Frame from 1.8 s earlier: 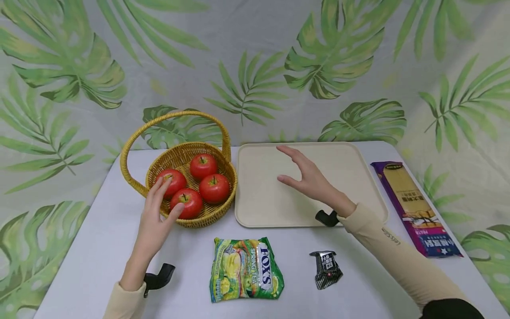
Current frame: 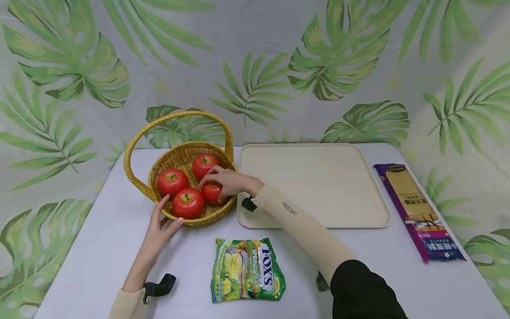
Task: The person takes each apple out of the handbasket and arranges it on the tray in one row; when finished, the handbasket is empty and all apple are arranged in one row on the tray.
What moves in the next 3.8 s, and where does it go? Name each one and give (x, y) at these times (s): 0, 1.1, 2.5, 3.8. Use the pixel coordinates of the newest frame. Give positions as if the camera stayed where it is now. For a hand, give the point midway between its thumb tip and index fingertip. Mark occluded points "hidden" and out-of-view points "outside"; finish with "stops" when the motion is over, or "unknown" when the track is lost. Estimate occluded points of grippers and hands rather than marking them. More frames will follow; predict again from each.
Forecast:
red apple: (214, 191) (253, 166) (256, 176) (257, 177)
right hand: (214, 194) (251, 163) (257, 167) (193, 197)

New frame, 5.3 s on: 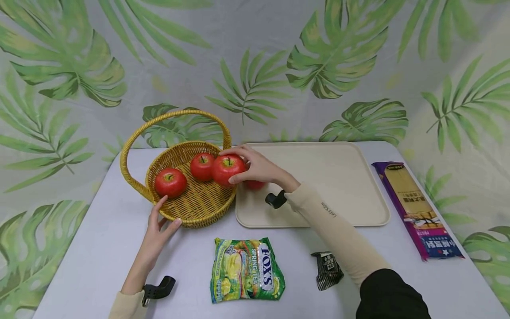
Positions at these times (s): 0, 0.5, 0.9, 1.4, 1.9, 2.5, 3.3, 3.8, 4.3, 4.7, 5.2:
red apple: (229, 169) (286, 158) (293, 169) (288, 178) stops
right hand: (229, 166) (286, 155) (293, 165) (289, 174) (288, 163) (238, 166) (201, 160) (201, 161) (202, 164) (195, 157) (211, 160)

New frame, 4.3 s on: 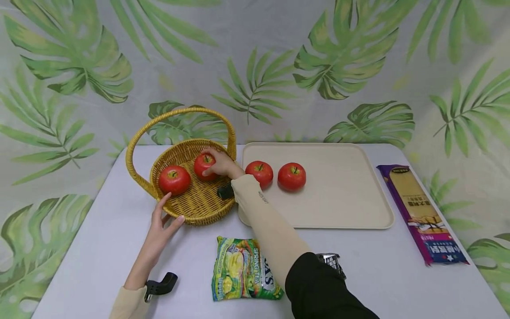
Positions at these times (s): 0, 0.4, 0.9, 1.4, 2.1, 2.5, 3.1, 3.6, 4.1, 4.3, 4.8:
red apple: (207, 166) (199, 161) (215, 163) (269, 159) (329, 165) (327, 177) stops
right hand: (206, 162) (199, 155) (215, 159) (270, 154) (330, 159) (328, 172) (327, 173) (322, 164) (268, 169) (244, 170) (203, 169)

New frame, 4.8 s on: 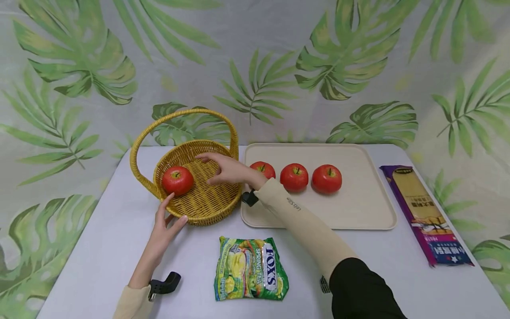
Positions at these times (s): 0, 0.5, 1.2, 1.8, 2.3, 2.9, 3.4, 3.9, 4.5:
red apple: (178, 181) (178, 181) (177, 180) (184, 177) (201, 168) (258, 166) (313, 160) (363, 165) (362, 180)
right hand: (205, 170) (188, 168) (182, 176) (188, 172) (204, 163) (262, 161) (319, 155) (370, 161) (369, 174)

